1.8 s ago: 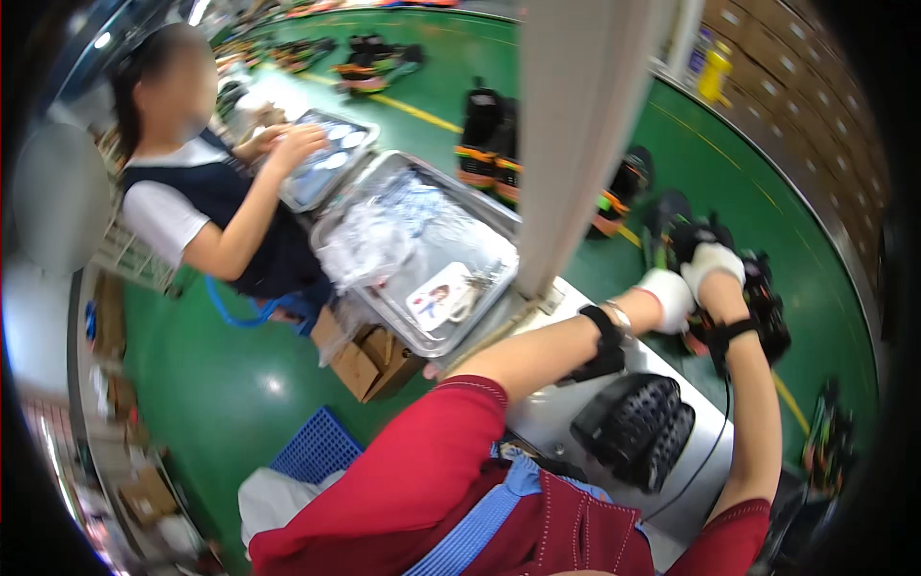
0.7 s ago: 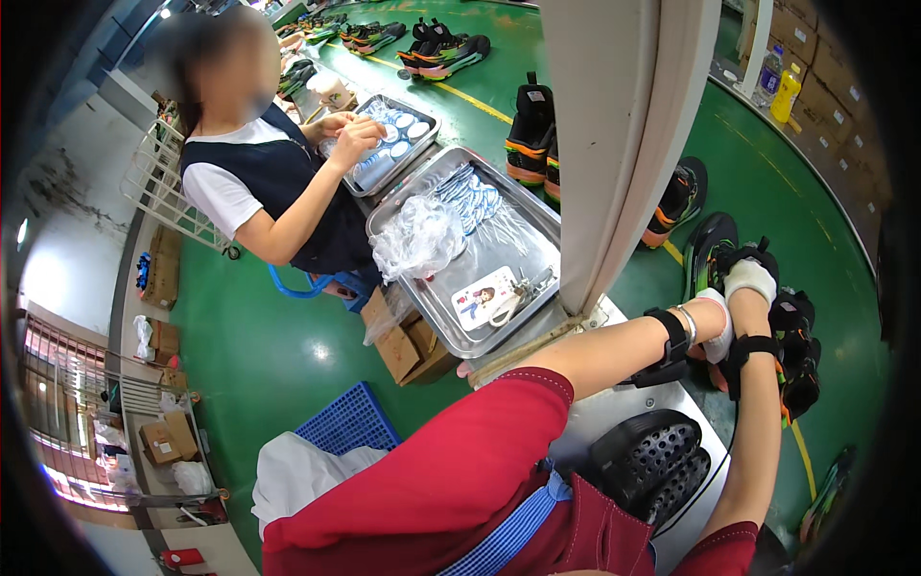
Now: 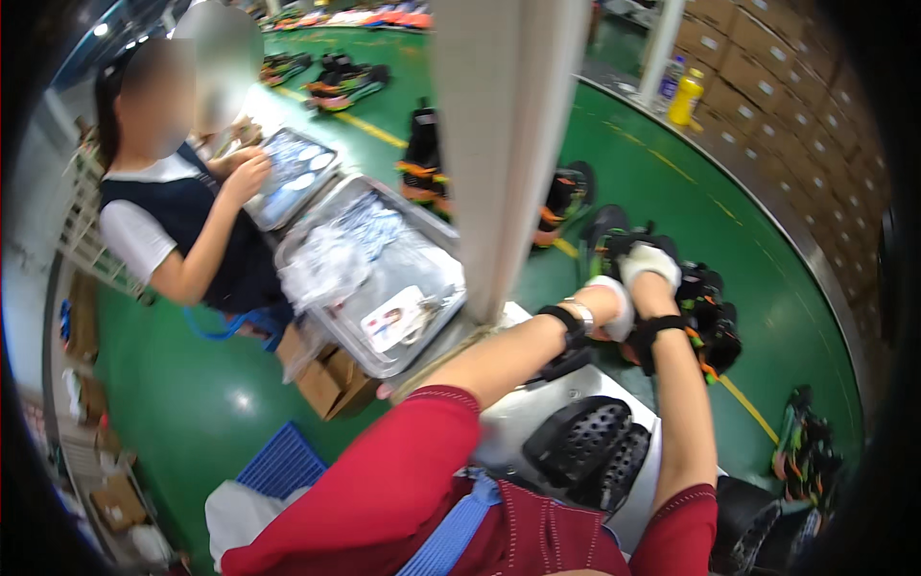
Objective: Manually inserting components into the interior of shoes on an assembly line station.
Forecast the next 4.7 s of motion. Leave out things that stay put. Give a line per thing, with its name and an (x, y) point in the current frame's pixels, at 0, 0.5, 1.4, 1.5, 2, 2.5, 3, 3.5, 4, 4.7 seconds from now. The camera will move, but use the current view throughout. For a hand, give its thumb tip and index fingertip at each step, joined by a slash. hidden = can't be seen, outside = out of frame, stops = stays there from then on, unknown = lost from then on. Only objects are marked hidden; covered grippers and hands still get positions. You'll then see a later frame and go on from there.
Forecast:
black high-top sneaker with orange heel: (627, 276) (626, 272) (609, 266) (592, 250) (579, 239) (601, 272) (585, 242) (554, 230) stops
black high-top sneaker with orange heel: (676, 281) (676, 281) (676, 281) (676, 281) (674, 323) (685, 339) (650, 286) stops
black perforated shoe insert: hidden hidden hidden hidden hidden hidden (765, 552) (760, 535) (770, 538) (622, 347)
left hand: (617, 342)/(601, 336) (618, 339)/(604, 335) (592, 322)/(586, 310) (585, 317)/(578, 308) (589, 316)/(575, 293) (596, 344)/(585, 314) (579, 309)/(579, 288) (622, 319)/(648, 293) (633, 353)/(653, 334) (628, 337)/(646, 339)
right hand: (620, 253)/(631, 255) (620, 254)/(629, 258) (631, 343)/(648, 319) (609, 337)/(626, 323) (650, 361)/(662, 357) (660, 396)/(669, 401) (694, 428)/(703, 419) (741, 569)/(756, 555) (751, 574)/(769, 557) (619, 429)/(640, 393)

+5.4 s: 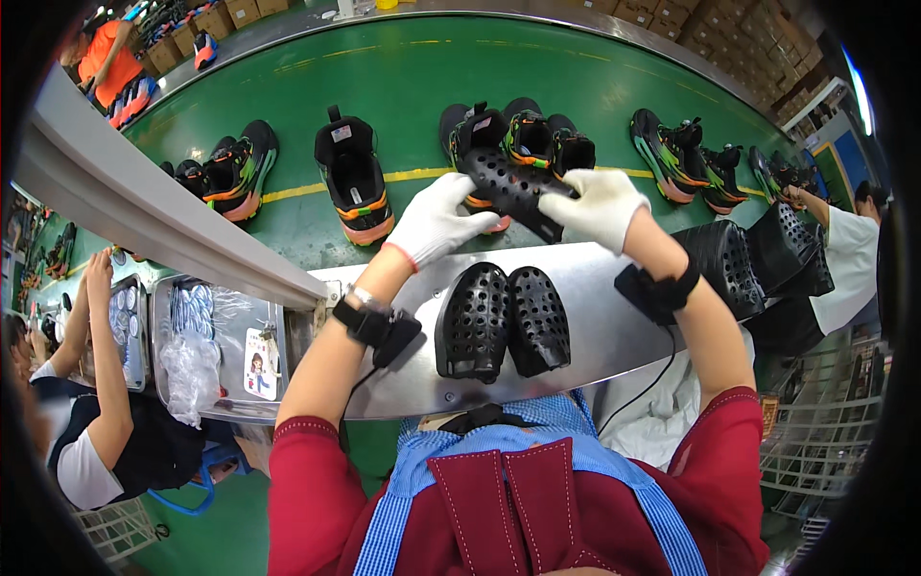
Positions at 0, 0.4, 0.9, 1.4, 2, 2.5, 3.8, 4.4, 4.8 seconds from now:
black high-top sneaker with orange heel: (473, 147) (474, 157) (471, 168) (464, 165) (452, 163) (445, 155) (414, 159) (409, 158) (397, 163)
black perforated shoe insert: (515, 190) (495, 166) hidden hidden hidden hidden hidden hidden hidden
left hand: (493, 216)/(482, 194) (494, 212)/(483, 202) (503, 232)/(486, 235) (505, 222)/(479, 221) (494, 220)/(475, 210) (448, 226)/(452, 217) (442, 239)/(434, 237) (440, 225)/(431, 203) (445, 212)/(417, 211)
right hand: (542, 201)/(559, 204) (501, 148)/(531, 156) (475, 173)/(478, 167) (471, 158)/(473, 157) (475, 163)/(476, 167) (637, 305)/(634, 302) (649, 331)/(643, 326) stops

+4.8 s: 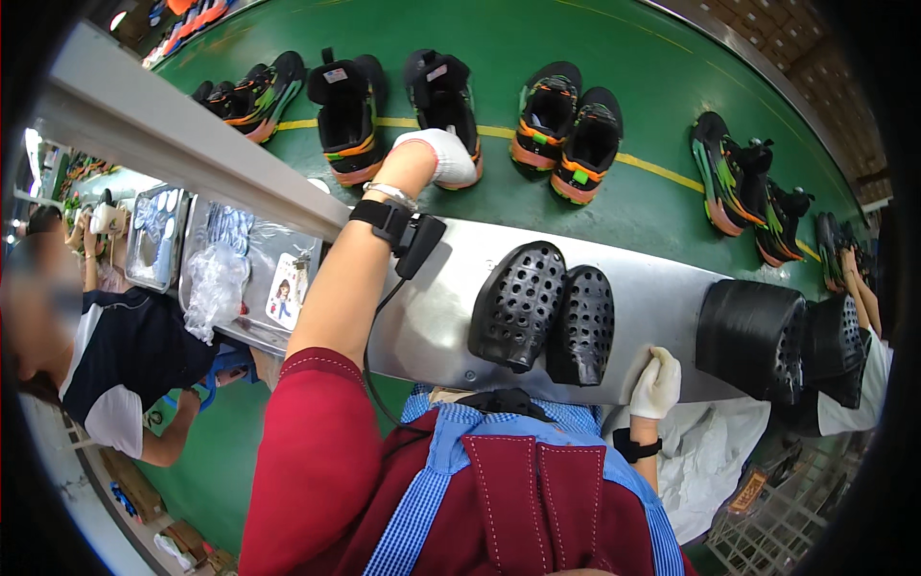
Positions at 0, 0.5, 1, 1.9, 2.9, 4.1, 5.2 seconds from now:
black high-top sneaker with orange heel: (443, 112) (438, 110) (431, 110) (413, 110) (341, 108) stops
left hand: (476, 175)/(451, 167) (464, 170)/(440, 168) (467, 169)/(442, 167) (467, 174)/(435, 172) (531, 186)/(526, 138) (460, 155)/(426, 132) (450, 272)/(448, 230)

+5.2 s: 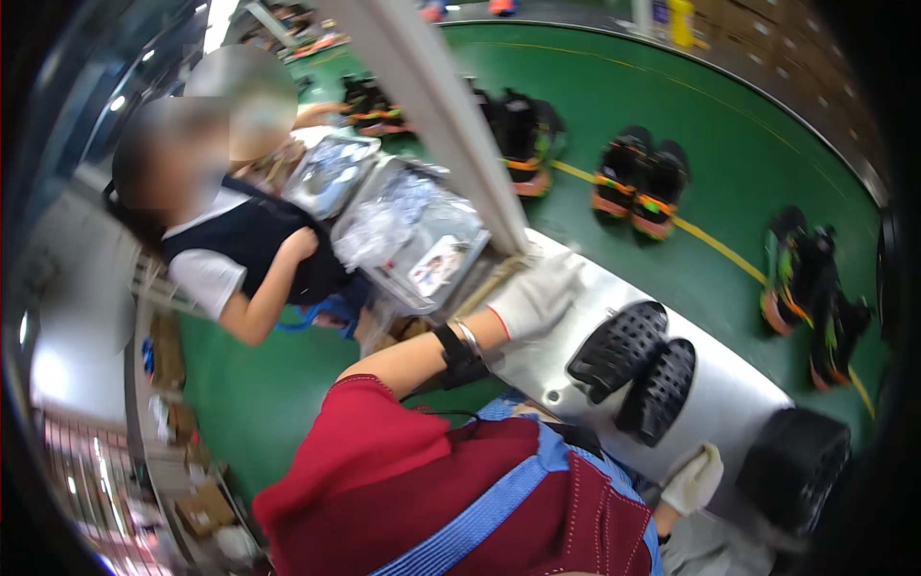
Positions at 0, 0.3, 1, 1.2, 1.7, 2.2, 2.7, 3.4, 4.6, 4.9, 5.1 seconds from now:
left hand: (570, 299)/(582, 265) (530, 338)/(548, 310) (526, 349)/(550, 312) stops

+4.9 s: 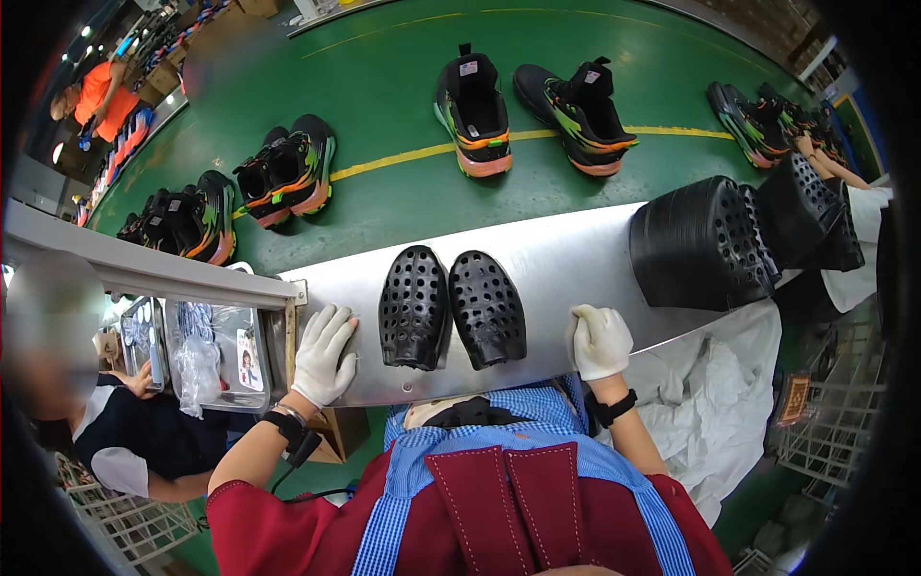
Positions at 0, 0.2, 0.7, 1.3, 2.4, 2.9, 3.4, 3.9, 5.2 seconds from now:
small stack of black perforated inserts: (414, 307) (414, 307) (413, 308) (449, 309) stops
left hand: (349, 357)/(352, 321) (348, 356)/(352, 321) (377, 345)/(376, 304) (405, 398)/(412, 346) (414, 406)/(423, 356) (418, 403)/(426, 356) (420, 406)/(427, 354) (421, 403)/(430, 352) (420, 411)/(425, 366)
right hand: (585, 317)/(579, 312) (584, 318)/(578, 312) (548, 320)/(542, 307) (580, 310)/(575, 300) (585, 318)/(580, 317) (593, 317)/(591, 317) (596, 317)/(594, 318) (600, 310)/(598, 310) (606, 308)/(599, 298)

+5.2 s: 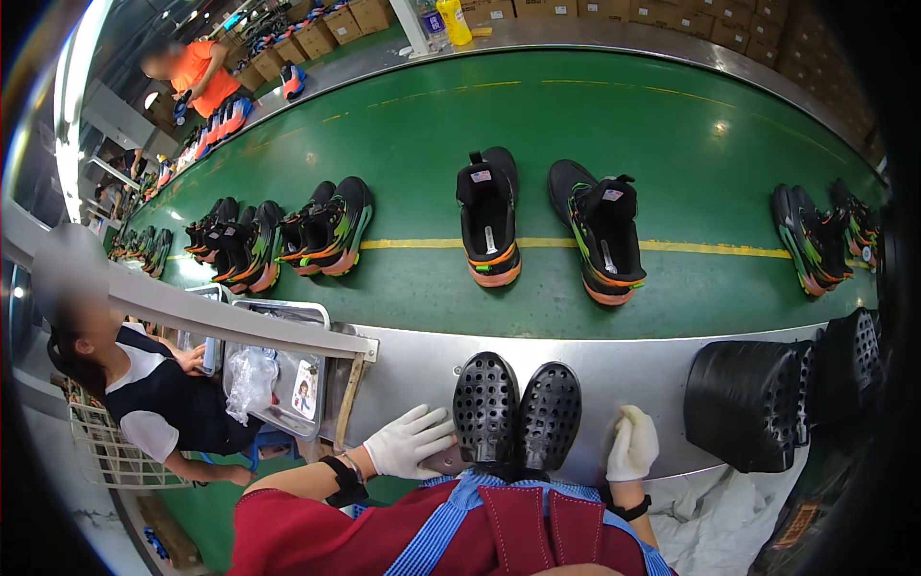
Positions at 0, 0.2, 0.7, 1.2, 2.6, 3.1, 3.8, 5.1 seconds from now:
black high-top sneaker with orange heel: (489, 217) (489, 217) (489, 217) (489, 217) (534, 234) (562, 233) (512, 247) (517, 225)
black perforated shoe insert: hidden hidden (790, 414) (790, 414) (790, 414) (787, 395) (597, 356) (540, 236)
left hand: (440, 471)/(455, 436) (441, 470)/(457, 435) (443, 458)/(462, 433) (442, 469)/(460, 439) (544, 275)/(532, 255) (562, 286)/(566, 249) (516, 288)/(586, 276) (537, 290)/(542, 269)
right hand: (627, 422)/(623, 412) (616, 415)/(610, 399) (615, 411)/(611, 398) (610, 411)/(607, 401) (717, 477)/(730, 460) (784, 462)/(794, 437) (640, 449)/(642, 421) (547, 254)/(581, 242)

